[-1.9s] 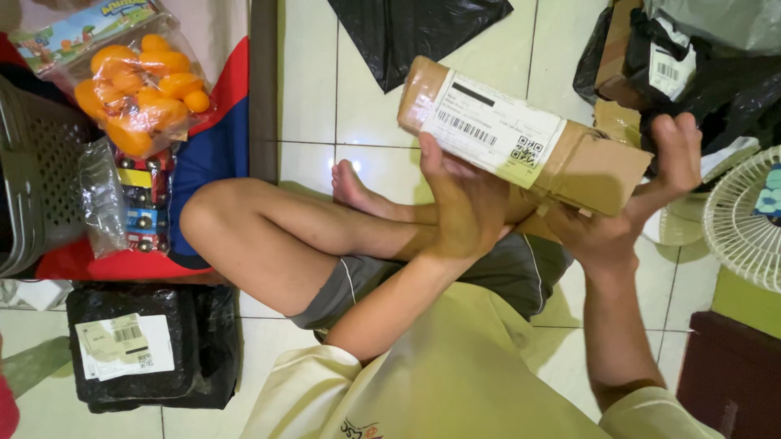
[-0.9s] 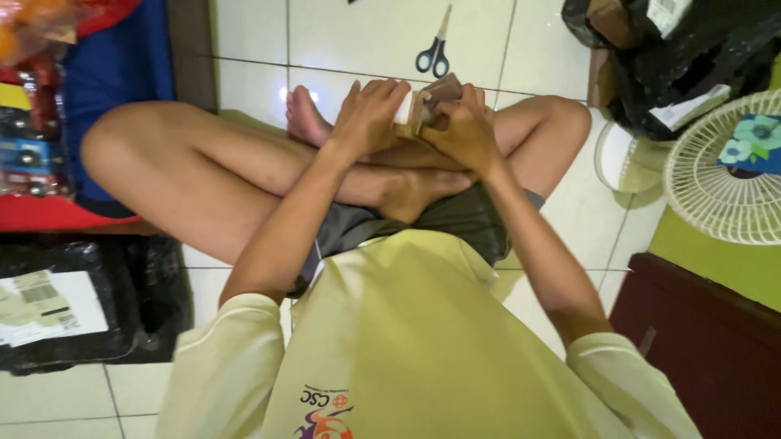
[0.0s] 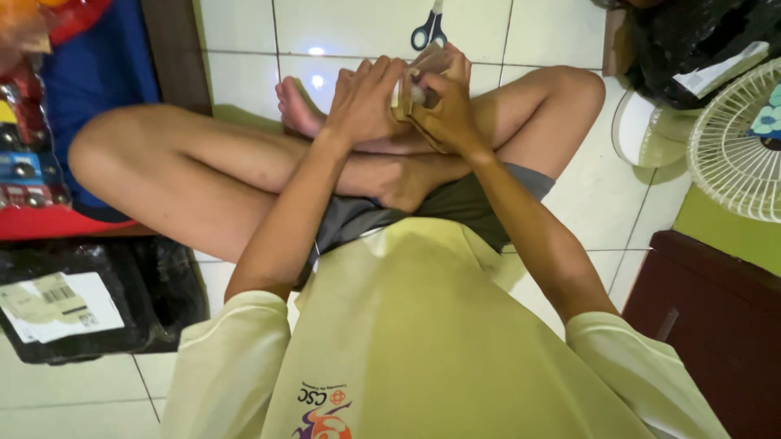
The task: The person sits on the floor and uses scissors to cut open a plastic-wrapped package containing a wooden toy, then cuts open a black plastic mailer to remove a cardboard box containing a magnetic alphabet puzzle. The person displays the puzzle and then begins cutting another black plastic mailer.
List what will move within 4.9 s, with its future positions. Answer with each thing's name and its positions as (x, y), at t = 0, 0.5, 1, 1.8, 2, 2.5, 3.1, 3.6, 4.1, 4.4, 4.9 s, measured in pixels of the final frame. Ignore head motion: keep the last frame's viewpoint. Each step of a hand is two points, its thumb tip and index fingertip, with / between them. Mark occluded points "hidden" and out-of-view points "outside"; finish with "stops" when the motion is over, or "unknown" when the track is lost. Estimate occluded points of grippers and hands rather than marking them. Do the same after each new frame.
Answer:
small cardboard box with white label: (403, 93) (394, 113) (412, 87) (409, 81) (404, 86) (331, 76) stops
plastic-wrapped wooden toy: (419, 93) (452, 104) (565, 97) (564, 116) (524, 127) (493, 110) (472, 65) (356, 84) (372, 64) (376, 58) (373, 54)
black-handled scissors: (432, 24) (432, 24) (432, 24) (432, 24) (432, 24) (432, 24) (432, 24) (432, 24) outside outside outside
left hand: (411, 118)/(400, 67) (415, 128)/(406, 84) (407, 120)/(397, 63) (404, 111)/(408, 50) (392, 118)/(398, 53) (475, 160)/(473, 77) (454, 121)/(408, 34) (315, 81)/(380, 28) (317, 36)/(374, 1) (325, 30)/outside (330, 39)/(378, 3)
right hand: (408, 108)/(418, 89) (473, 113)/(486, 92) (590, 124)/(623, 81) (640, 116)/(600, 44) (548, 145)/(564, 73) (522, 151)/(540, 84) (481, 101)/(522, 45) (464, 22)/(460, 11) (431, 30)/(442, 22) outside/(429, 22) (467, 11)/outside

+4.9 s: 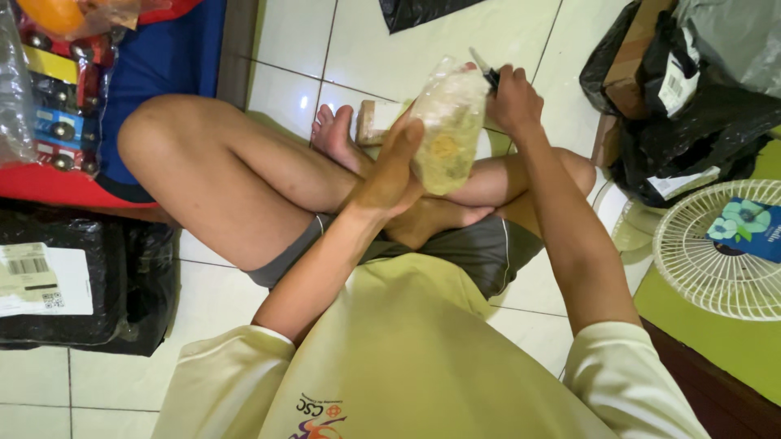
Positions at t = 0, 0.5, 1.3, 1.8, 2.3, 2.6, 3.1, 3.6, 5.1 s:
plastic-wrapped wooden toy: (448, 126) (452, 129) (467, 138) (474, 149) (478, 178) (479, 171) (488, 177) (484, 178) (490, 203)
black-handled scissors: (487, 72) (549, 105) (493, 229) (484, 213) (491, 235) (499, 240) (481, 235) (492, 242) (490, 263)
left hand: (420, 106)/(460, 85) (421, 105)/(454, 87) (481, 141)/(459, 93) (463, 132)/(467, 103) (482, 137)/(502, 141) (480, 125)/(496, 127) (497, 137)/(497, 135) (483, 121)/(502, 146) (475, 155)/(489, 183)
right hand: (498, 92)/(504, 75) (538, 125)/(542, 102) (492, 267)/(467, 225) (468, 236)/(481, 199) (488, 271)/(480, 238) (497, 274)/(484, 242) (481, 264)/(475, 242) (497, 275)/(478, 236) (492, 284)/(463, 255)

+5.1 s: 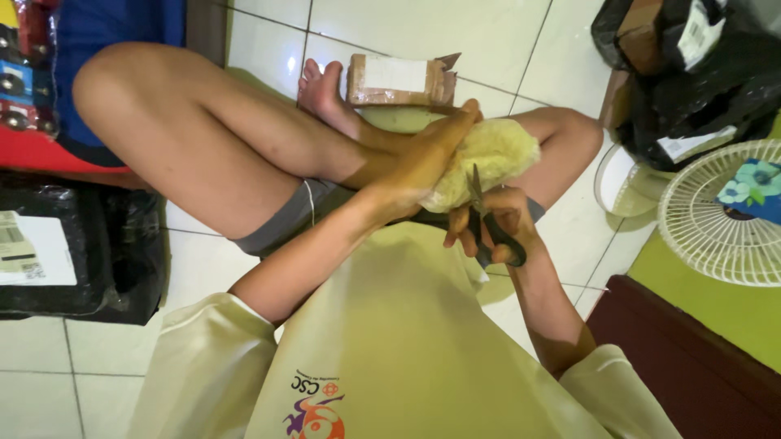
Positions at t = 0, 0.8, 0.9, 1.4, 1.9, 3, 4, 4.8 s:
plastic-wrapped wooden toy: (484, 161) (456, 130) (453, 124) (460, 112) (485, 130) (462, 181) (474, 198) (487, 328)
black-handled scissors: (483, 219) (575, 94) (537, 66) (507, 45) stops
left hand: (469, 107)/(484, 139) (455, 78)/(460, 89) (448, 71)/(448, 76) (445, 125)/(451, 73) (491, 162)/(493, 134) (448, 232)/(459, 176) (497, 233)/(458, 210) (447, 377)/(430, 343)
right hand: (487, 245)/(456, 217) (584, 101)/(565, 104) (534, 68)/(532, 79) (500, 79)/(500, 71) (509, 113)/(502, 123) (494, 146)/(499, 165) (462, 250)/(469, 201) (456, 380)/(461, 328)

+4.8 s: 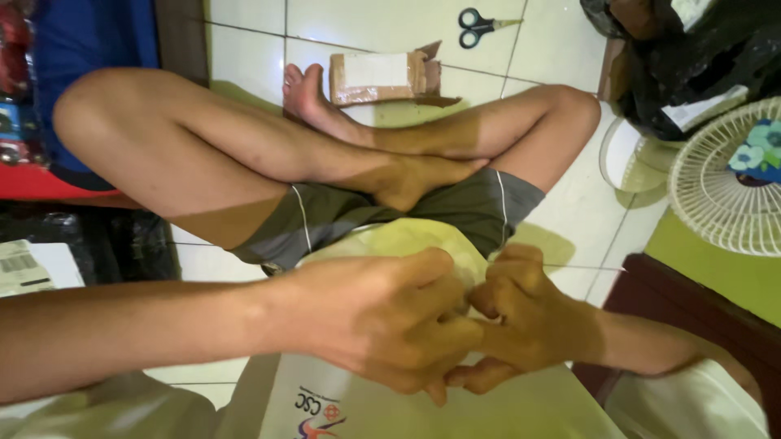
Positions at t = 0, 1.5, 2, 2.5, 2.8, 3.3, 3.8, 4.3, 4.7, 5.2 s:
plastic-wrapped wooden toy: (473, 320) (408, 105) (412, 77) (420, 58) (455, 64) (454, 69) (456, 67) (480, 96) (449, 87) (440, 96)
black-handled scissors: (482, 27) (482, 27) (475, 19) (522, 46) (469, 157) (477, 150) (478, 145) (475, 141) (483, 136) (486, 51)
left hand: (432, 372)/(410, 339) (411, 138)/(387, 67) (411, 109)/(378, 39) (420, 101)/(389, 14) (429, 105)/(424, 19) (433, 108)/(421, 28) (443, 104)/(422, 28) (453, 139)/(450, 58) (430, 140)/(430, 62) (433, 133)/(419, 52)
right hand: (450, 375)/(449, 322) (511, 26)/(510, 29) (469, 44)/(488, 34) (526, 78)/(525, 51) (504, 174)/(458, 168) (516, 197)/(469, 161) (516, 191)/(468, 154) (484, 187)/(471, 148) (519, 175)/(473, 156) (492, 76)/(501, 78)

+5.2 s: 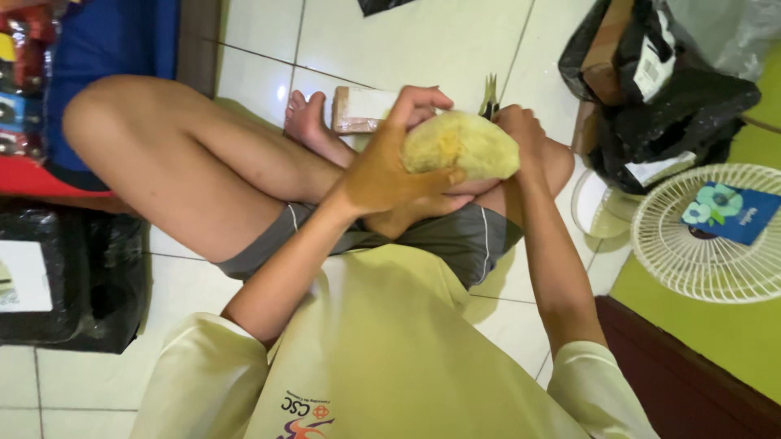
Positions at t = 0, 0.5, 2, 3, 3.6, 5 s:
plastic-wrapped wooden toy: (461, 146) (455, 156) (459, 191) (489, 323) (508, 250) (512, 333)
left hand: (452, 178)/(446, 106) (429, 140)/(440, 109) (430, 160)/(448, 145) (440, 375)/(435, 345) (463, 312)/(492, 298) (454, 394)/(474, 383)
right hand: (491, 124)/(498, 126) (482, 126)/(492, 122) (454, 222)/(454, 169) (529, 345)/(498, 323) (494, 305)/(502, 281) (550, 395)/(547, 389)

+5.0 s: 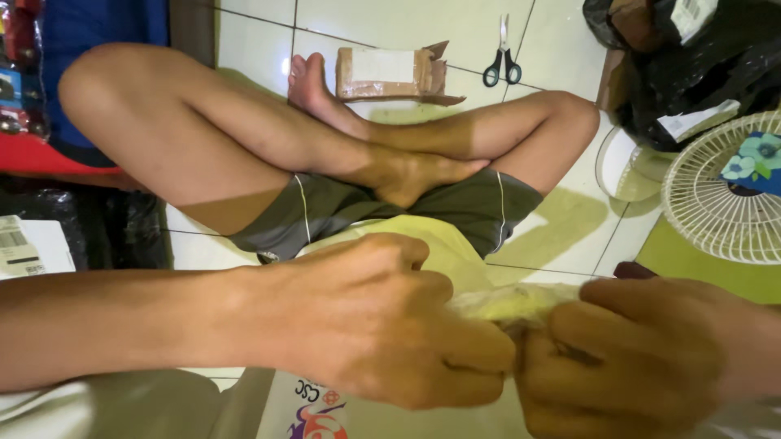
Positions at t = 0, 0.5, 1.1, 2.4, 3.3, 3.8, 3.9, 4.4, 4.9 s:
plastic-wrapped wooden toy: (512, 307) (510, 342) (514, 264) (516, 223) (489, 201) (477, 185) (473, 183) (472, 204) (443, 180)
left hand: (447, 375)/(469, 363) (422, 376)/(459, 384) (446, 285)/(455, 276) (478, 261)/(462, 231) (474, 238)/(468, 203) (458, 224)/(471, 190) (457, 214)/(468, 176) (473, 229)/(475, 176) (437, 111)/(445, 143)
right hand: (557, 373)/(553, 366) (549, 401)/(574, 378) (616, 270)/(572, 255) (610, 187)/(562, 206) (493, 235)/(522, 175) (476, 219)/(499, 203) (478, 211)/(501, 202) (544, 195)/(547, 152) (459, 195)/(473, 133)

